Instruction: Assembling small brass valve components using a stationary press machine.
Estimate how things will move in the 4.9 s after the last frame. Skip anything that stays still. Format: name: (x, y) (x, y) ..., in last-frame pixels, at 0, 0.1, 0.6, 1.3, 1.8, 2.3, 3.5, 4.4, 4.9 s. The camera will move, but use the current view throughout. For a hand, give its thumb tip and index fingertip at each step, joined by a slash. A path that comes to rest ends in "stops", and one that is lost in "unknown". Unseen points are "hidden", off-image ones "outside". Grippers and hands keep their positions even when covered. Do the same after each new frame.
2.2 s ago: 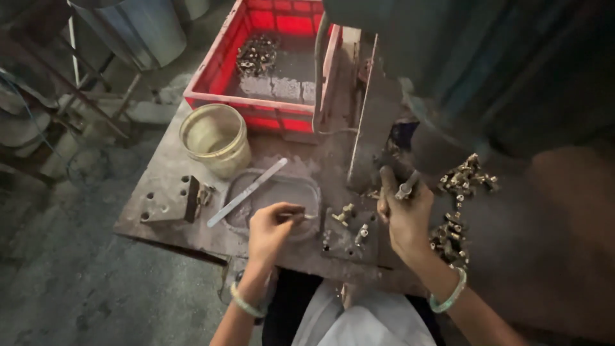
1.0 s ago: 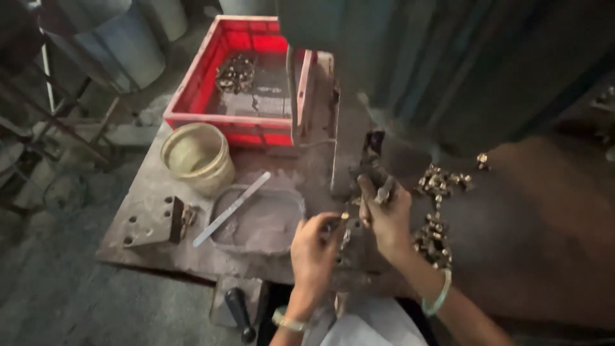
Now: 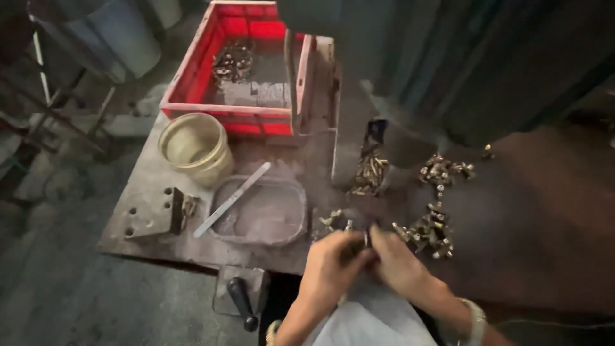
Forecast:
dark rag: (365, 229) (372, 278) (374, 233) (392, 198) (395, 193) (392, 195) (397, 191) (389, 191) (388, 188)
brass valve body: (346, 242) (346, 242) (358, 229) (377, 193) (379, 189) (376, 189) (383, 185) (372, 193) (374, 192)
brass valve body: hidden hidden hidden hidden hidden hidden hidden (399, 269) (363, 241)
brass valve body: hidden hidden hidden hidden hidden hidden (499, 226) (531, 244) (531, 244)
left hand: (360, 263)/(356, 247) (346, 298)/(346, 284) (361, 242)/(356, 220) (445, 246)/(443, 223) (433, 216)/(435, 198) (437, 222)/(439, 207) (482, 230)/(486, 215) (396, 269)/(399, 262) (363, 265)/(371, 240)
right hand: (379, 261)/(375, 239) (386, 288)/(378, 257) (369, 246)/(366, 221) (379, 206)/(377, 201) (379, 201)/(377, 193) (376, 200)/(386, 198) (381, 199)/(375, 196) (381, 206)/(372, 201) (381, 200)/(370, 196)

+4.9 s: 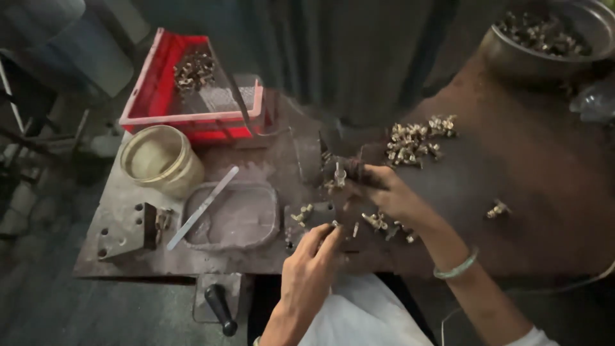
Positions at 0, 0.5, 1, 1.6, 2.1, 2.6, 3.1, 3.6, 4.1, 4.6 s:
dark rag: (354, 170) (354, 171) (362, 181) (361, 181) (361, 181) (356, 181) (358, 181) (362, 179) (362, 178) (360, 193)
brass valve body: (302, 214) (302, 214) (302, 214) (302, 214) (302, 214) (302, 214) (302, 214) (310, 227) (318, 240) hidden
brass valve body: (333, 226) (314, 226) (314, 226) (314, 226) (314, 226) (314, 226) (314, 226) (314, 226) (314, 226) hidden
small brass valve pin: (356, 229) (354, 227) (256, 207) (104, 176) (197, 202) (281, 225) (308, 237) hidden hidden hidden
left hand: (335, 250)/(340, 224) (361, 244)/(366, 234) (217, 222)/(213, 208) (108, 179)/(100, 170) (258, 224)/(259, 217) (274, 236)/(274, 229) (308, 247)/(303, 237) (312, 223)/(313, 203) (317, 246)/(311, 229) (325, 207)/(323, 186)
right hand: (348, 183)/(338, 180) (348, 185)/(339, 178) (346, 189)/(340, 182) (348, 187)/(340, 182) (346, 188)/(340, 185) (343, 187)/(335, 183) (347, 184)/(338, 182) (351, 186)/(342, 185) (349, 187)/(340, 183) (351, 206)/(344, 196)

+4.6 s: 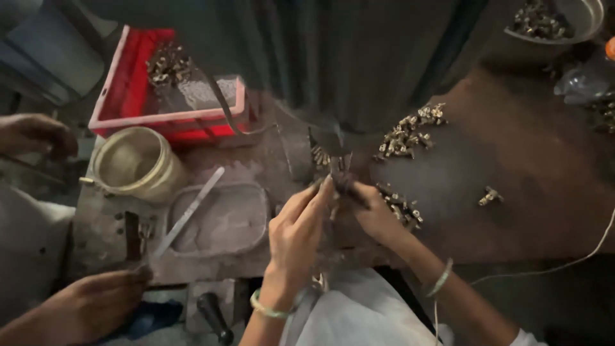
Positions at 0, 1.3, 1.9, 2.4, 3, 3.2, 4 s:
dark rag: (348, 187) (344, 185) (351, 174) (353, 172) (347, 167) (345, 166) (352, 180)
brass valve body: (334, 176) hidden (290, 203) stops
brass valve body: hidden (328, 183) (331, 172) (332, 175) (331, 172) (328, 173) (338, 175)
brass valve body: hidden hidden hidden (359, 229) (321, 218) (318, 220) (308, 229)
small brass valve pin: hidden hidden hidden hidden (365, 215) (365, 215) (247, 226)
left hand: (312, 206)/(309, 185) (328, 196)/(313, 176) (393, 233)/(397, 216) (357, 229)/(360, 226) (314, 252)/(321, 219) (305, 234)/(305, 206) (247, 231)/(249, 221)
right hand: (339, 201)/(332, 192) (336, 199)/(329, 188) (335, 183)/(327, 181) (344, 186)/(334, 182) (339, 183)/(326, 177) (337, 184)/(325, 180) (338, 183)/(330, 181)

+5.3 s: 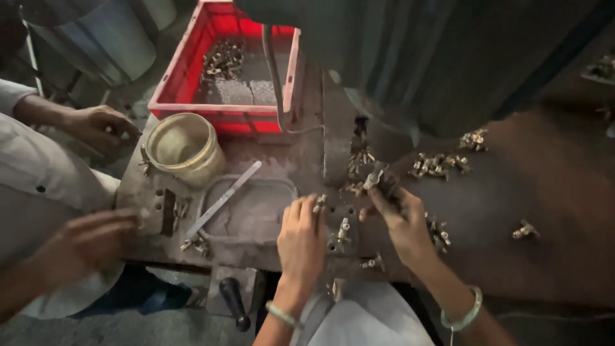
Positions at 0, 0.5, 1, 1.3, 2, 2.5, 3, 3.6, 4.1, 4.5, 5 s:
dark rag: (388, 186) (386, 189) (386, 189) (384, 197) (358, 235) (381, 192) (382, 185) (379, 188) (381, 188) (385, 194) (382, 189)
brass valve body: (320, 203) (325, 220) (332, 230) hidden hidden hidden hidden hidden hidden hidden hidden
brass valve body: (373, 180) (369, 182) (370, 183) (371, 179) (318, 216) stops
brass valve body: (343, 230) (343, 230) (343, 230) (349, 220) (361, 198) (369, 183) (365, 179) (367, 178) (368, 178) (368, 185) (361, 185)
left hand: (323, 212)/(315, 200) (326, 227)/(320, 215) (330, 235)/(321, 217) (349, 210)/(340, 193) (261, 203)/(264, 190) (366, 199)/(363, 175) (340, 231)/(341, 216) (374, 270)/(376, 256) (334, 263)/(337, 239) (226, 267)/(220, 249) (192, 276)/(186, 255)
right hand: (373, 192)/(365, 188) (370, 194)/(362, 191) (372, 195)/(364, 191) (373, 207)/(367, 200) (374, 257)/(363, 243) (370, 203)/(363, 192) (367, 200)/(365, 190) (365, 190)/(357, 185) (368, 191)/(362, 188) stops

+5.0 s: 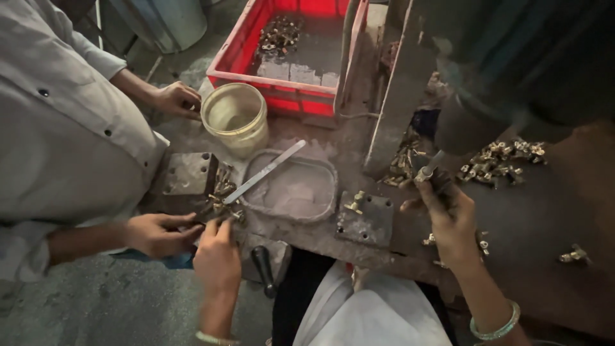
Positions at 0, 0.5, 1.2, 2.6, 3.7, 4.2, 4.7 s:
dark rag: (441, 184) (448, 182) (445, 177) (449, 190) (445, 184) (447, 186) (428, 193)
brass valve body: (356, 202) (356, 202) (356, 202) (356, 202) hidden (370, 231) hidden
brass valve body: (223, 217) (233, 225) (406, 229) (387, 219) (387, 219) (387, 219) hidden
small brass valve pin: hidden hidden (425, 232) (329, 200) hidden hidden hidden
left hand: (231, 237)/(228, 216) (243, 236)/(240, 224) (388, 250)/(407, 225) (322, 207)/(323, 197) (369, 202)/(364, 194) (368, 234)/(361, 215) (406, 201)/(427, 178)
right hand: (424, 185)/(416, 181) (429, 183)/(421, 178) (432, 185)/(422, 179) (431, 189)/(421, 182) (427, 189)/(418, 182) (429, 183)/(420, 178) (418, 207)/(415, 193)

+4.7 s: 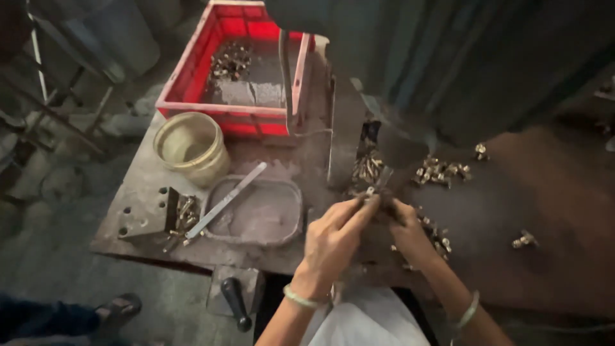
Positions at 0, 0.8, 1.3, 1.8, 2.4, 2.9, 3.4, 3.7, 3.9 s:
dark rag: (387, 203) (352, 230) (394, 203) (394, 203) (392, 195) (392, 189) (396, 188) (393, 189) (390, 200)
brass valve body: (372, 191) (328, 220) stops
brass valve body: hidden hidden hidden hidden (162, 250) (335, 259) (353, 242) (339, 240) (339, 240)
left hand: (358, 219)/(372, 196) (299, 216)/(296, 197) (376, 203)/(372, 182) (224, 247)/(219, 230) (167, 261)/(159, 247) (327, 266)/(334, 255) (345, 264)/(352, 235) (374, 242)/(379, 229) (380, 260)/(385, 247)
right hand: (381, 218)/(376, 204) (368, 250)/(355, 239) (383, 209)/(381, 195) (379, 206)/(373, 207) (376, 203)/(371, 201) (379, 201)/(371, 196) (384, 197)/(374, 194) (382, 203)/(377, 196) (375, 203)/(369, 198)

